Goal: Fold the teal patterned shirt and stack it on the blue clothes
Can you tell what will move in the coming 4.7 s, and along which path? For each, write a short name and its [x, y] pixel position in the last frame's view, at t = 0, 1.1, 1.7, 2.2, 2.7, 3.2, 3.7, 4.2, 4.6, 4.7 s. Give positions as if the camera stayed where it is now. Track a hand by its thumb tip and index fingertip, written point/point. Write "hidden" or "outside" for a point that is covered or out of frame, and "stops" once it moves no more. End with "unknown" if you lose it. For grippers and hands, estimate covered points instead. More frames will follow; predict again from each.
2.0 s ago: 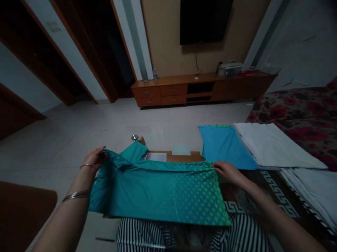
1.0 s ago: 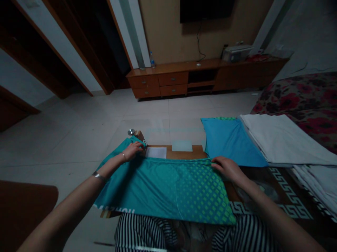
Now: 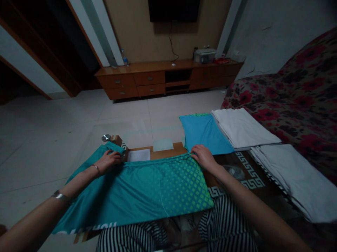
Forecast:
teal patterned shirt: [142, 190] [137, 199] hidden hidden outside [161, 233] [163, 201] [164, 194] stops
left hand: [117, 164]/[120, 166] [87, 173]/[90, 170] unknown
right hand: [192, 155]/[192, 155] [219, 171]/[217, 170] unknown

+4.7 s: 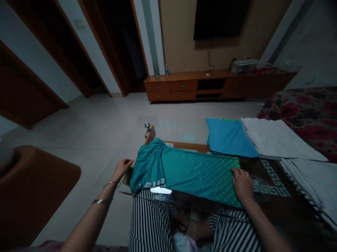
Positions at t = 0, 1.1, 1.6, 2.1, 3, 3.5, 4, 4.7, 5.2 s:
teal patterned shirt: [183, 172] [181, 176] [165, 173] [169, 175] [174, 178] [171, 173] [165, 168] [163, 174] [161, 173]
left hand: [134, 160]/[133, 162] [126, 178]/[130, 175] [131, 174]/[126, 169] [137, 162]/[136, 156] [136, 163]/[139, 160] [135, 161]/[137, 160] [129, 151]/[130, 155] [126, 165]/[123, 161] [130, 168]/[130, 163]
right hand: [235, 175]/[231, 170] [154, 184]/[155, 184] [145, 152]/[139, 152] [138, 156]/[137, 155] [177, 166]/[173, 162] [158, 141]/[157, 140] [151, 128]/[155, 129] [135, 148]/[132, 149] [139, 155]/[139, 156]

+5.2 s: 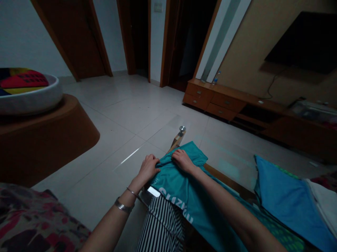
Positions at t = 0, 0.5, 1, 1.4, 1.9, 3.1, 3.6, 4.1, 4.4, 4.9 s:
teal patterned shirt: [196, 200] [195, 195] [194, 193] [196, 192] [197, 196] [214, 212] [204, 196] [218, 214] [217, 225] [205, 208]
left hand: [159, 170]/[160, 164] [162, 166]/[161, 165] [161, 167]/[160, 162] [156, 164]/[155, 161] [154, 157]/[154, 155] [148, 167]/[144, 160] unknown
right hand: [173, 160]/[172, 160] [170, 155]/[170, 150] [171, 155]/[169, 150] [186, 142]/[190, 139] [190, 140]/[190, 140] outside outside outside outside [197, 154]/[198, 152]

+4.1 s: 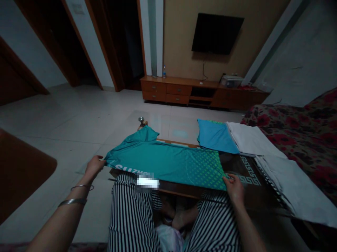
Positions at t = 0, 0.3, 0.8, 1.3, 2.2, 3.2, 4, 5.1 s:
teal patterned shirt: [168, 162] [169, 169] [162, 165] [158, 166] [162, 170] [171, 169] stops
left hand: [106, 160]/[102, 158] [103, 166]/[98, 164] [133, 151]/[133, 149] [137, 153]/[134, 148] [127, 155]/[130, 152] [138, 158]/[139, 155] [130, 154]/[131, 152] [125, 149]/[126, 146]
right hand: [223, 176]/[228, 176] [223, 175]/[227, 174] [151, 133]/[152, 132] [139, 131]/[141, 130] [158, 148]/[155, 147] [151, 162]/[149, 158] [153, 159]/[151, 157] [157, 149]/[156, 150]

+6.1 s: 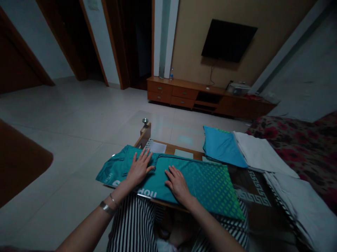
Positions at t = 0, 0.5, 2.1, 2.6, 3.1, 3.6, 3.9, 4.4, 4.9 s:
teal patterned shirt: [174, 178] [169, 176] [188, 177] [189, 177] [189, 177] [194, 178] [195, 178] [191, 179] [195, 180]
left hand: [152, 166]/[152, 153] [164, 162]/[163, 155] unknown
right hand: [166, 181]/[165, 170] [234, 198]/[236, 193] [237, 187]/[236, 186] [249, 206]/[245, 196] [248, 209]/[245, 205] [252, 212]/[251, 213] [253, 212]/[253, 215] [251, 217]/[250, 212] [249, 215]/[249, 214]

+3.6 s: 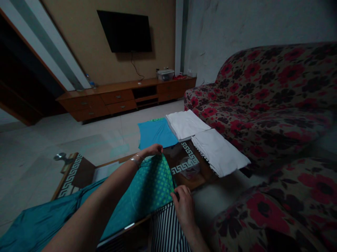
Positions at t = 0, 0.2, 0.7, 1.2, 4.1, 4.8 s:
teal patterned shirt: [108, 206] [108, 206] [110, 208] [109, 209] outside outside
right hand: [174, 193]/[173, 195] [174, 193]/[175, 196] [178, 196]/[178, 191] [177, 195]/[177, 194] outside [87, 243]/[97, 221]

